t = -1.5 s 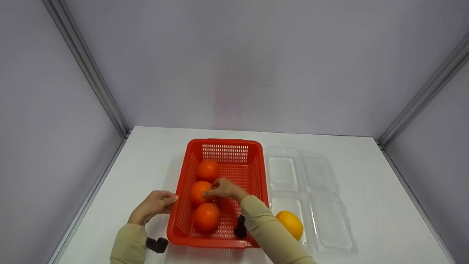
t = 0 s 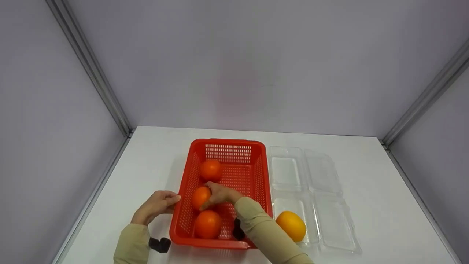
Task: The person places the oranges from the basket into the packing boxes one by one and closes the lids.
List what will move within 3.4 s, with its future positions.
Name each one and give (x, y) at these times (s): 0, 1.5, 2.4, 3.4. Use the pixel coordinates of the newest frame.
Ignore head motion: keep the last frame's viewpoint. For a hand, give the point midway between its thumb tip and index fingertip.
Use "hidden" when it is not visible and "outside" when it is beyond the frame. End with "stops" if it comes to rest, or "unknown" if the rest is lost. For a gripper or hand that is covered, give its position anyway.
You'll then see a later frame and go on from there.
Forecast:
orange: (203, 198) (206, 195) (207, 191) (213, 190)
right hand: (202, 195) (207, 193) (208, 188) (213, 188)

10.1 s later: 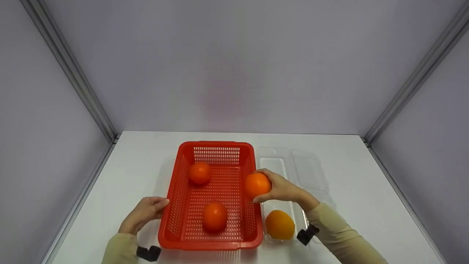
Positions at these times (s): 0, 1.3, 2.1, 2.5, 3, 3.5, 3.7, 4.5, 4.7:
orange: (258, 186) (270, 187) (279, 191) (284, 195) (291, 198) stops
right hand: (253, 186) (266, 185) (275, 189) (280, 193) (287, 195) stops

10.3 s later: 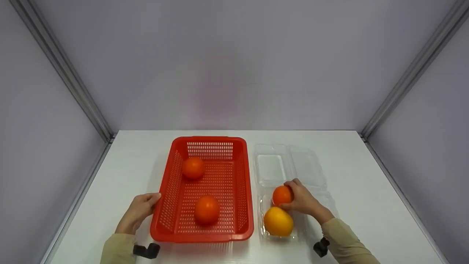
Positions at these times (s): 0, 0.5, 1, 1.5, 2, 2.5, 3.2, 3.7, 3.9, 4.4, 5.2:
left hand: (164, 193) (163, 193) (162, 191) (162, 187) (170, 185) (193, 189) (220, 197) (240, 203) (247, 205) (264, 213) (284, 230)
right hand: (281, 194) (280, 195) (282, 193) (285, 191) (288, 191) (291, 191) (292, 191) (294, 192) (296, 193) (299, 193) (300, 197)

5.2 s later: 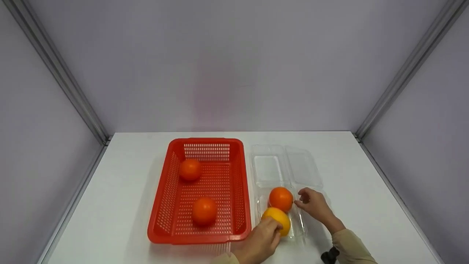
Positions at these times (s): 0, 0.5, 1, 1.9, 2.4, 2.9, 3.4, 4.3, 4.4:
orange: (281, 199) (281, 199) (286, 198) (293, 196) stops
clear plastic clamshell box: (298, 215) (298, 215) (303, 213) (311, 211) stops
left hand: (281, 230) (278, 225) (275, 216) (274, 208) (277, 212) stops
right hand: (297, 197) (297, 197) (302, 197) (309, 195) (314, 193) (330, 197) (342, 201) (346, 206) (346, 206)

